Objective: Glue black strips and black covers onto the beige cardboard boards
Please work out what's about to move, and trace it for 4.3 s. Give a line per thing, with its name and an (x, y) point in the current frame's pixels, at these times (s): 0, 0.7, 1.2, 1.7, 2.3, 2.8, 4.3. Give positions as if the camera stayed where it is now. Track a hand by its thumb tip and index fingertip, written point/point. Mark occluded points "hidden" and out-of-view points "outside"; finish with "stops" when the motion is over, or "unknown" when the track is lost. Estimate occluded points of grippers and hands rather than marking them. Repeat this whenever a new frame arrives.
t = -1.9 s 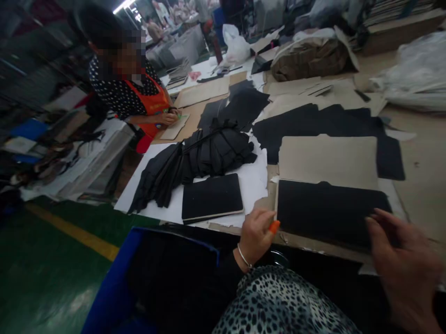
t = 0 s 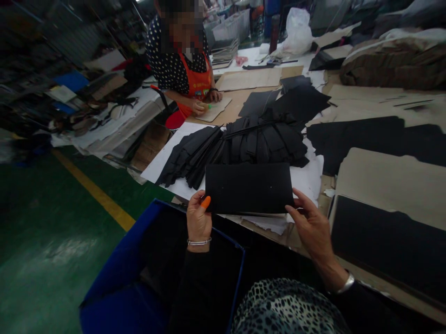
beige board with black cover and two black strips: (249, 188) (324, 206) (372, 208) (372, 200) (390, 221) (424, 280) (365, 287)
left hand: (210, 197)/(204, 192) (237, 206)/(226, 192) (267, 201)/(256, 190) (264, 188)/(266, 180) (304, 219)/(288, 189) (313, 233)/(303, 219) (319, 253)/(304, 244)
right hand: (288, 206)/(294, 190) (426, 264)/(407, 218) outside outside outside outside outside/(419, 303)

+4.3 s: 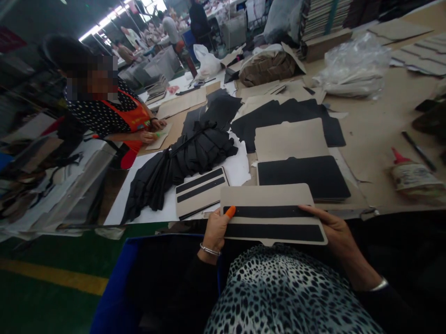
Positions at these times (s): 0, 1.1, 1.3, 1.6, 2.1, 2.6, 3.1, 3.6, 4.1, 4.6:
beige board with black cover and two black strips: (272, 214) (271, 210) (267, 195) (264, 192) (266, 194) (269, 197) (267, 198) (262, 196) (265, 191) (272, 185)
left hand: (237, 207)/(236, 208) (234, 198)/(238, 203) (217, 193)/(229, 188) (234, 197)/(240, 185) (234, 197)/(243, 186) (237, 198)/(246, 186) (236, 196)/(243, 186) (238, 195)/(246, 188) (249, 182)/(256, 177) (262, 169)/(271, 164)
right hand: (306, 220)/(302, 208) (305, 209)/(302, 201) (305, 201)/(302, 194) (304, 196)/(299, 190) (302, 199)/(298, 196) (302, 201)/(299, 199) (297, 203)/(296, 199) (290, 208)/(288, 202) (276, 176)/(291, 142) (280, 149)/(274, 136)

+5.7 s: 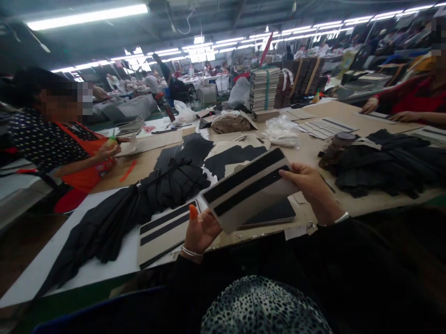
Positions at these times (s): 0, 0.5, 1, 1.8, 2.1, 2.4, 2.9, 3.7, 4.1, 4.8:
beige board with black cover and two black strips: (249, 190) (248, 202) (244, 203) (248, 211) (252, 243) (257, 238) (265, 229) (259, 207) (262, 209) (267, 208)
left hand: (194, 205)/(221, 205) (227, 205)/(227, 204) (228, 203)/(225, 202) (232, 212)/(228, 211) (231, 237)/(232, 238) (233, 231)/(236, 233) (238, 222)/(238, 225) (229, 208)/(229, 205) (233, 215)/(232, 208) (149, 257)/(143, 253)
right hand: (276, 173)/(277, 171) (274, 191)/(274, 189) (275, 191)/(275, 193) (273, 205)/(273, 203) (279, 234)/(277, 233) (285, 228)/(282, 228) (292, 217)/(289, 215) (287, 199)/(288, 195) (285, 201)/(286, 197) (202, 229)/(199, 222)

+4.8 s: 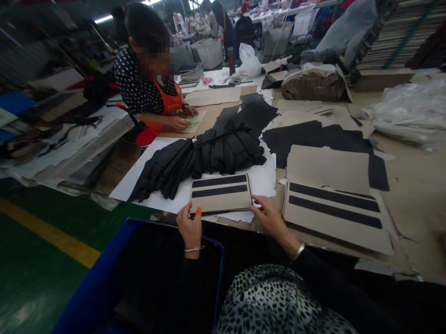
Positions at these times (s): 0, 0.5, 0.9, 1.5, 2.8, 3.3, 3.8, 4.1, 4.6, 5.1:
beige board with two black strips: (221, 194) (223, 195) (221, 196) (215, 196) (261, 204) (269, 205) (268, 205) (268, 204) (271, 206) (273, 207)
left hand: (200, 209)/(195, 202) (195, 208)/(192, 202) (190, 206)/(188, 203) (191, 199)/(189, 194) (223, 201)/(219, 194) (232, 201)/(226, 193) (230, 202)/(225, 194) (230, 202)/(224, 194) (232, 200)/(226, 192) (235, 200)/(229, 191)
right hand: (254, 207)/(250, 197) (247, 205)/(249, 195) (248, 204)/(250, 194) (248, 204)/(248, 195) (304, 206)/(295, 209) (314, 211)/(304, 211) (311, 212)/(303, 212) (312, 214)/(302, 211) (314, 213)/(300, 213) (313, 215)/(303, 216)

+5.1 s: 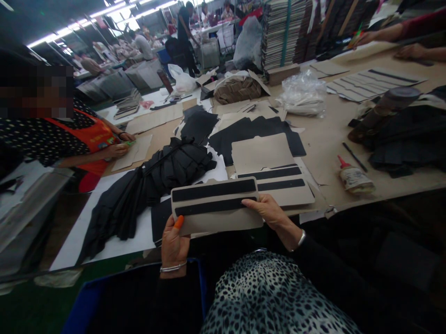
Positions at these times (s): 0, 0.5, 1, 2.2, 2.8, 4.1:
beige board with two black strips: (215, 207) (215, 207) (263, 218) (199, 237) (206, 243) (192, 219)
left hand: (183, 215)/(178, 209) (172, 213)/(175, 206) (231, 222)/(230, 215) (207, 250)/(208, 246) (211, 258)/(213, 252) (168, 246)/(166, 241)
right hand: (242, 201)/(241, 204) (243, 202)/(241, 202) (286, 209)/(282, 209) (219, 240)/(222, 236) (220, 255)/(222, 235) (213, 202)/(209, 179)

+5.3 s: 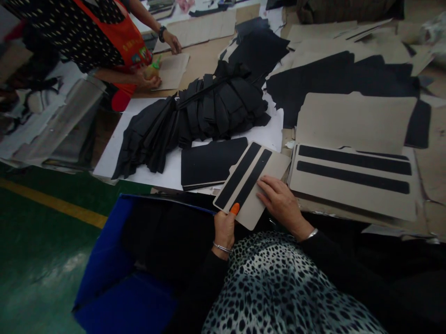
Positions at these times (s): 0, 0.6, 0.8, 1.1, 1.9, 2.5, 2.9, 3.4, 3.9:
beige board with two black strips: (251, 184) (250, 185) (252, 183) (248, 186) (249, 189) (245, 189) (234, 199) (228, 203) (252, 214)
left hand: (238, 204)/(235, 200) (239, 204)/(235, 199) (239, 204)/(235, 200) (237, 204)/(233, 199) (241, 211)/(241, 225) (236, 209)/(233, 207) (219, 213)/(219, 206) (203, 223)/(199, 213) (224, 221)/(221, 215)
right hand: (260, 194)/(255, 182) (259, 193)/(256, 183) (259, 193)/(257, 182) (252, 194)/(248, 178) (244, 210)/(248, 183) (257, 188)/(256, 168) (257, 166)/(256, 157) (268, 183)/(266, 192) (298, 199)/(288, 204)

